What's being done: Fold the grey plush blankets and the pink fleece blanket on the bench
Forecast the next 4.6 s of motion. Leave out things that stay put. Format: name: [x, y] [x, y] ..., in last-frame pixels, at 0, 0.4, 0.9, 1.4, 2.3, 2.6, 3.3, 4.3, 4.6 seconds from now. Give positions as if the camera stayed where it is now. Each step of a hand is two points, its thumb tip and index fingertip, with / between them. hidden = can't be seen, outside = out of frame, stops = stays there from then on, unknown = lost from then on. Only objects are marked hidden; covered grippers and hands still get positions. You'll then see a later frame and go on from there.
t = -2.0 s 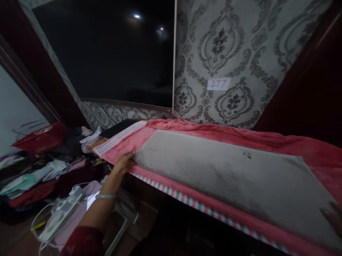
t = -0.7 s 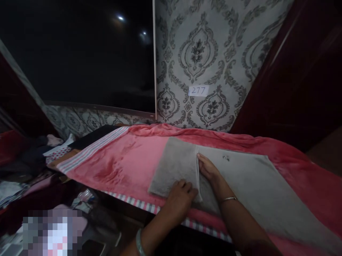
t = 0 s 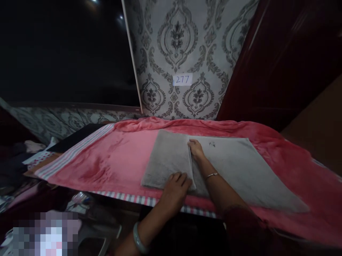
left hand: [185, 188]/[192, 182] [187, 187]/[193, 182] [192, 189]/[196, 186] [196, 188]/[199, 184] [197, 194]/[200, 188] [169, 191]/[172, 177] [152, 188]/[159, 177] [180, 191]/[190, 183] [185, 195]/[193, 189]

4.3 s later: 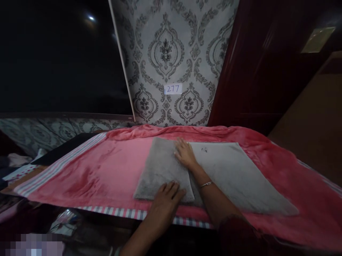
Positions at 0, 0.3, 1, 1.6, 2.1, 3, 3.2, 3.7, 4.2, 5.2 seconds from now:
left hand: [173, 200]/[184, 191] [178, 205]/[186, 198] [170, 199]/[177, 183] [168, 197]/[173, 189] [165, 153]/[170, 150] [182, 153]/[186, 149] [183, 154]/[188, 149] [183, 154]/[188, 149] [169, 151]/[172, 145] [189, 161]/[188, 152]
right hand: [177, 152]/[175, 144] [174, 155]/[174, 148] [156, 161]/[153, 153] [156, 167]/[152, 158] [153, 187]/[147, 171] [165, 195]/[158, 177] [166, 202]/[157, 184] [168, 235]/[155, 200] [144, 208]/[137, 187] [271, 185]/[272, 175]

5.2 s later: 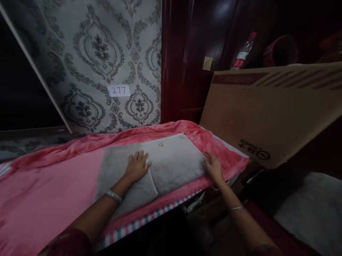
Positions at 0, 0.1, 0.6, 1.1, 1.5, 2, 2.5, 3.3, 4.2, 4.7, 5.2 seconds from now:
grey plush blanket: [155, 169] [155, 169] [157, 168] [156, 167] [153, 170] [144, 171] [145, 170] [137, 173] [137, 173] [136, 173] [139, 175]
left hand: [148, 162]/[147, 154] [148, 163]/[148, 155] [148, 163]/[148, 156] [148, 162]/[149, 156] [126, 148]/[137, 148] [131, 149]/[136, 149] [139, 148]/[140, 140] [123, 155]/[123, 146] [120, 156]/[121, 147] [119, 156]/[120, 146] [117, 156]/[117, 146]
right hand: [203, 158]/[203, 152] [206, 159]/[207, 152] [209, 158]/[209, 159] [206, 156]/[205, 158] [191, 145]/[189, 149] [148, 196]/[135, 187] [153, 189]/[139, 179] [128, 206]/[116, 200] [125, 210]/[118, 200] [126, 209]/[115, 208] [126, 203]/[117, 201]

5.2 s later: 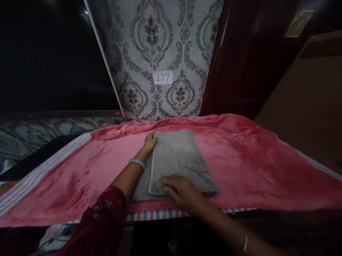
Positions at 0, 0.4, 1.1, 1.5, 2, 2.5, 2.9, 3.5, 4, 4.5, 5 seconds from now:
left hand: [156, 139]/[156, 130] [159, 137]/[157, 131] [160, 139]/[157, 132] [181, 174]/[175, 158] [182, 186]/[180, 164] [173, 201]/[177, 180] [150, 188]/[157, 180] [179, 145]/[178, 138] [178, 147]/[179, 140] [190, 137]/[192, 136] [190, 140]/[193, 137]
right hand: [165, 186]/[157, 182] [191, 141]/[193, 136] [194, 143]/[194, 139] [166, 141]/[161, 135] [160, 147]/[155, 140] [159, 147]/[155, 141] [158, 204]/[145, 184] [179, 177]/[171, 164] [198, 230]/[177, 206] [182, 163]/[176, 149] [193, 197]/[176, 180]

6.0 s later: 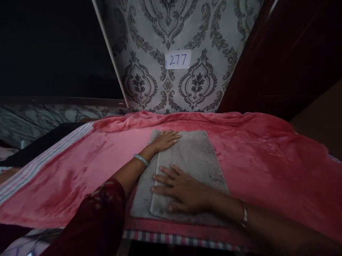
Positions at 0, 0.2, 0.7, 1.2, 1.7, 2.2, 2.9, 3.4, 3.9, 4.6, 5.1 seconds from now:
left hand: [177, 141]/[181, 136] [177, 141]/[181, 136] [180, 144]/[182, 138] [180, 156]/[184, 147] [173, 212]/[183, 190] [158, 220]/[171, 205] [175, 232]/[173, 195] [164, 210]/[174, 196] [165, 204]/[175, 194] [158, 204]/[170, 196] [171, 223]/[180, 204]
right hand: [166, 214]/[151, 192] [163, 241]/[143, 213] [173, 218]/[161, 190] outside/[162, 215] [241, 205]/[230, 188] [245, 215]/[226, 191] [230, 199]/[215, 188] [230, 210]/[212, 197] [205, 207]/[184, 189] [200, 207]/[183, 194] [201, 199]/[190, 180]

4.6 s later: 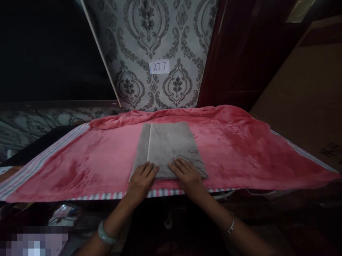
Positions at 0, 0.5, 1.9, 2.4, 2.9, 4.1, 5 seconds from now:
left hand: [150, 174]/[159, 167] [160, 181]/[165, 167] [158, 181]/[164, 171] [146, 182]/[150, 171] [170, 132]/[173, 127] [181, 127]/[184, 127] [170, 149]/[173, 140]
right hand: [181, 172]/[168, 165] [179, 162]/[172, 152] [149, 146]/[147, 137] [152, 192]/[140, 176] [165, 161]/[159, 149] [177, 145]/[172, 135] [174, 131]/[168, 127]

